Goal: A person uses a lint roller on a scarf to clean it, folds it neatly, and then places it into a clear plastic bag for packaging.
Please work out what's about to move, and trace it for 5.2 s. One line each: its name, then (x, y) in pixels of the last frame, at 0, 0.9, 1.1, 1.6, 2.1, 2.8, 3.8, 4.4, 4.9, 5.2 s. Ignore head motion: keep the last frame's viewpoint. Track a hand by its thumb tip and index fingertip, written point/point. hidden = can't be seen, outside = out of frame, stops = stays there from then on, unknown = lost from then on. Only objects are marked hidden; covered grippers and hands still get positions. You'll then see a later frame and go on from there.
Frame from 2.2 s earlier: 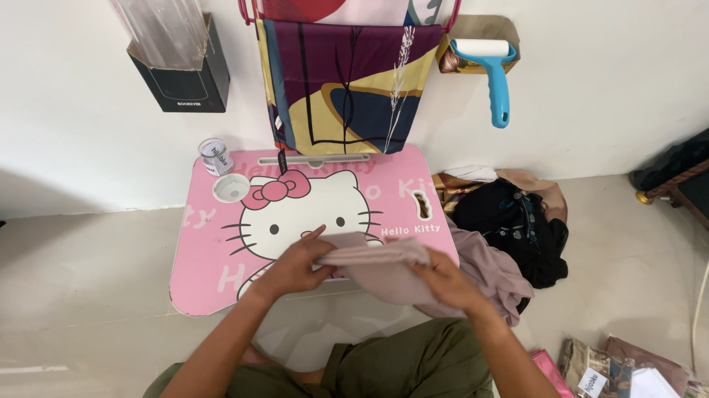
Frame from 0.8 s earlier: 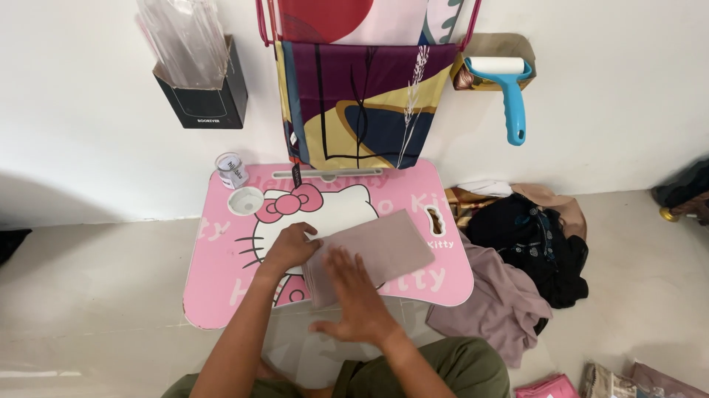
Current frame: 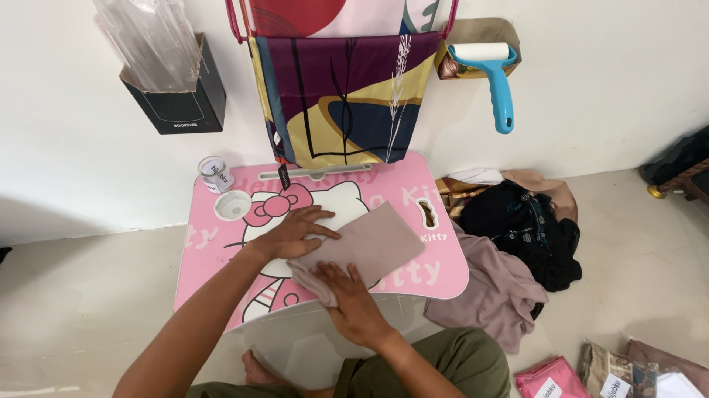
folded dusty pink scarf: (363, 249) (384, 236) (389, 234) (390, 228) (395, 233) (389, 230) (395, 232) (397, 250) stops
blue lint roller: (492, 70) (492, 70) (492, 70) (492, 70) (492, 70) (492, 70) (492, 70) (492, 70) (493, 70) (532, 80)
left hand: (317, 242)/(339, 239) (363, 226)/(348, 229) (370, 217)/(358, 214) (393, 264)/(392, 235) (387, 270)/(394, 241) (399, 262)/(395, 236) (399, 252)/(377, 224) (370, 253)/(361, 245) (377, 271)/(367, 254) (376, 273)/(363, 253)
right hand: (324, 300)/(314, 269) (406, 234)/(413, 239) (412, 234)/(418, 238) (417, 231)/(423, 237) (419, 246)/(428, 233) (394, 234)/(393, 211) (451, 270)/(461, 250) (531, 215)/(542, 195) (487, 97)/(510, 78) (523, 133)/(542, 104)

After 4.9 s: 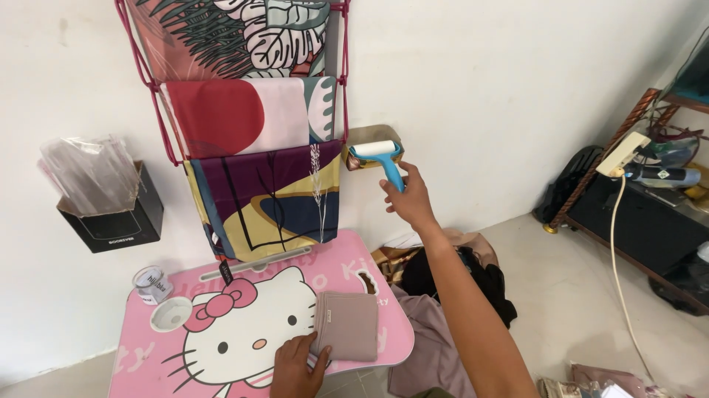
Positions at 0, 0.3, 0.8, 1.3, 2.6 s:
blue lint roller: (384, 160) (404, 166) (351, 340) (349, 303) (427, 218)
left hand: (328, 350)/(316, 334) (325, 350)/(311, 333) (326, 352)/(311, 344) (325, 352)/(323, 343) (343, 365)/(325, 341)
right hand: (383, 180)/(398, 164) (407, 203)/(416, 180) (364, 375)/(364, 341) (357, 334)/(360, 305) (426, 248)/(437, 228)

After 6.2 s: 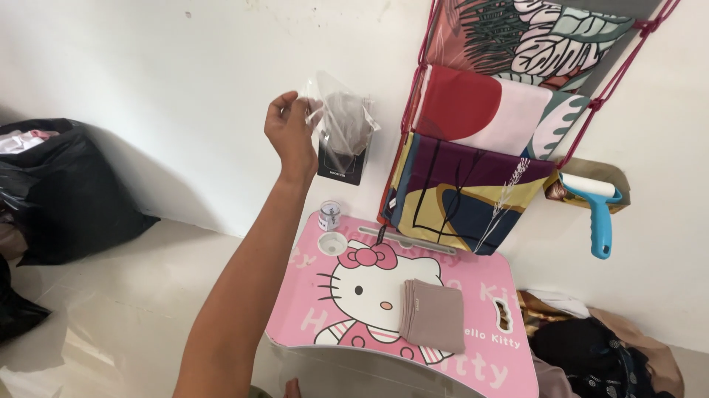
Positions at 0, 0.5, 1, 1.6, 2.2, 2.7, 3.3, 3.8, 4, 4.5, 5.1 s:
clear plastic bag: (336, 108) (341, 72) (284, 191) outside outside (414, 384) (383, 359) (377, 318) (361, 291) (353, 306) (365, 307)
left hand: (306, 102)/(297, 95) (312, 26)/(307, 25) (262, 180)/(264, 191) (312, 380)/(306, 378) (313, 364)/(309, 354) (403, 344)/(404, 348) (351, 311)/(360, 316) (341, 293)/(348, 297) (337, 261)/(341, 266) (326, 254)/(320, 243) (327, 211)/(325, 206)

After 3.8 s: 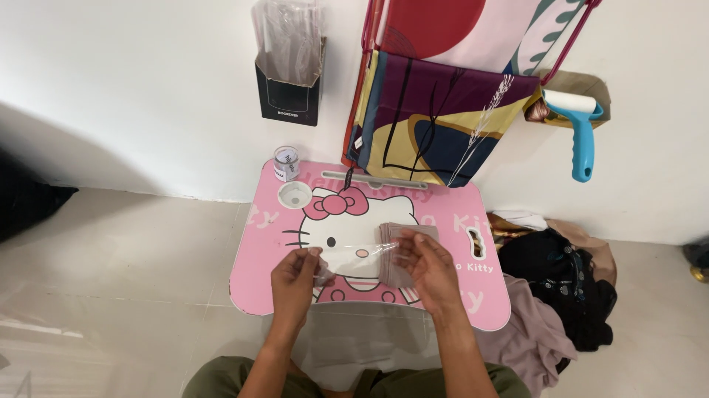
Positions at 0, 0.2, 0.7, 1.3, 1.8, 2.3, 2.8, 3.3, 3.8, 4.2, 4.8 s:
folded dusty pink scarf: (399, 252) (399, 252) (403, 255) (411, 253) (411, 250) (413, 251) (416, 259) stops
clear plastic bag: (360, 276) (337, 252) (326, 266) stops
small white brand label: hidden hidden hidden hidden hidden hidden (411, 234) (416, 236) (409, 239) (409, 237) (417, 249)
left hand: (314, 250)/(322, 252) (304, 214)/(309, 219) (290, 205)/(281, 194) (283, 155)/(279, 149) (277, 151)/(277, 152) (324, 171)/(327, 162) (406, 230)/(410, 224) (409, 232)/(411, 229) (406, 234)/(406, 220) (412, 247)/(404, 228) (416, 251)/(413, 229)
right hand: (418, 239)/(404, 234) (431, 246)/(431, 227) (394, 238)/(396, 221) (443, 238)/(449, 225) (439, 238)/(444, 229) (450, 237)/(449, 228) (428, 244)/(438, 228) (419, 242)/(421, 234) (418, 241)/(420, 227) (415, 243)/(414, 229) (425, 252)/(423, 235)

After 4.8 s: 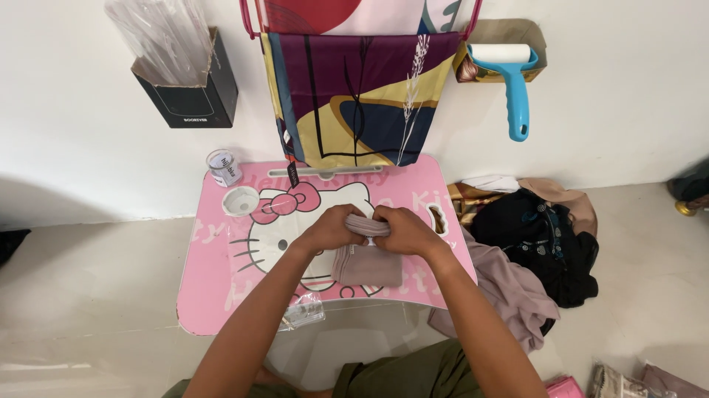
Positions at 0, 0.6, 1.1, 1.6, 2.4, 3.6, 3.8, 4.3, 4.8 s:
folded dusty pink scarf: (368, 251) (373, 254) (396, 265) (394, 274) (392, 290) (406, 273) (404, 277) (417, 277) (417, 281)
clear plastic bag: (269, 269) (269, 269) (269, 269) (269, 269) (269, 269) (269, 269) (269, 269) (291, 258) (311, 245)
small white brand label: (369, 241) (375, 248) (391, 256) hidden hidden hidden hidden hidden hidden
left hand: (366, 244)/(364, 221) (370, 253)/(362, 236) (399, 268)/(384, 245) (391, 276)/(390, 242) (376, 281)/(372, 279) (411, 307)/(413, 287) (411, 313)/(415, 293) (300, 299)/(291, 285) (324, 276)/(300, 260)
right hand: (377, 243)/(375, 225) (379, 249)/(387, 230) (402, 259)/(417, 238) (403, 278)/(412, 248) (437, 304)/(418, 273) (411, 280)/(438, 243) (409, 282)/(405, 253) (418, 276)/(425, 253) (416, 282)/(422, 258)

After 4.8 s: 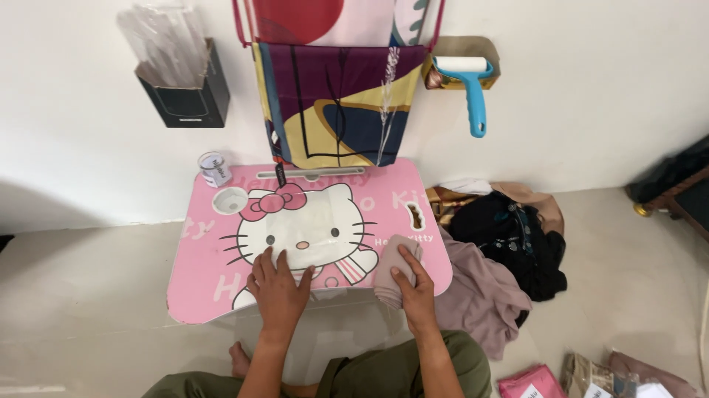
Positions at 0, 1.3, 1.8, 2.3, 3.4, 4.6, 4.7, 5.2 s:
folded dusty pink scarf: (395, 269) (398, 269) (389, 287) (377, 293) (371, 293) (372, 295) (374, 293) (386, 287)
clear plastic bag: (297, 238) (333, 235) (336, 232) (338, 232) (333, 236) (349, 240) (351, 240) (372, 239)
left hand: (309, 266)/(286, 252) (332, 248)/(305, 235) (334, 243)/(298, 240) (333, 243)/(325, 238) (344, 253)/(342, 254) (379, 273)/(374, 268) (377, 272)/(378, 269) (355, 287)/(374, 259)
right hand: (394, 268)/(400, 247) (397, 270)/(404, 250) (384, 293)/(389, 267) (372, 298)/(372, 273) (371, 291)/(368, 267) (378, 295)/(380, 268) (380, 296)/(383, 268) (391, 301)/(396, 265)

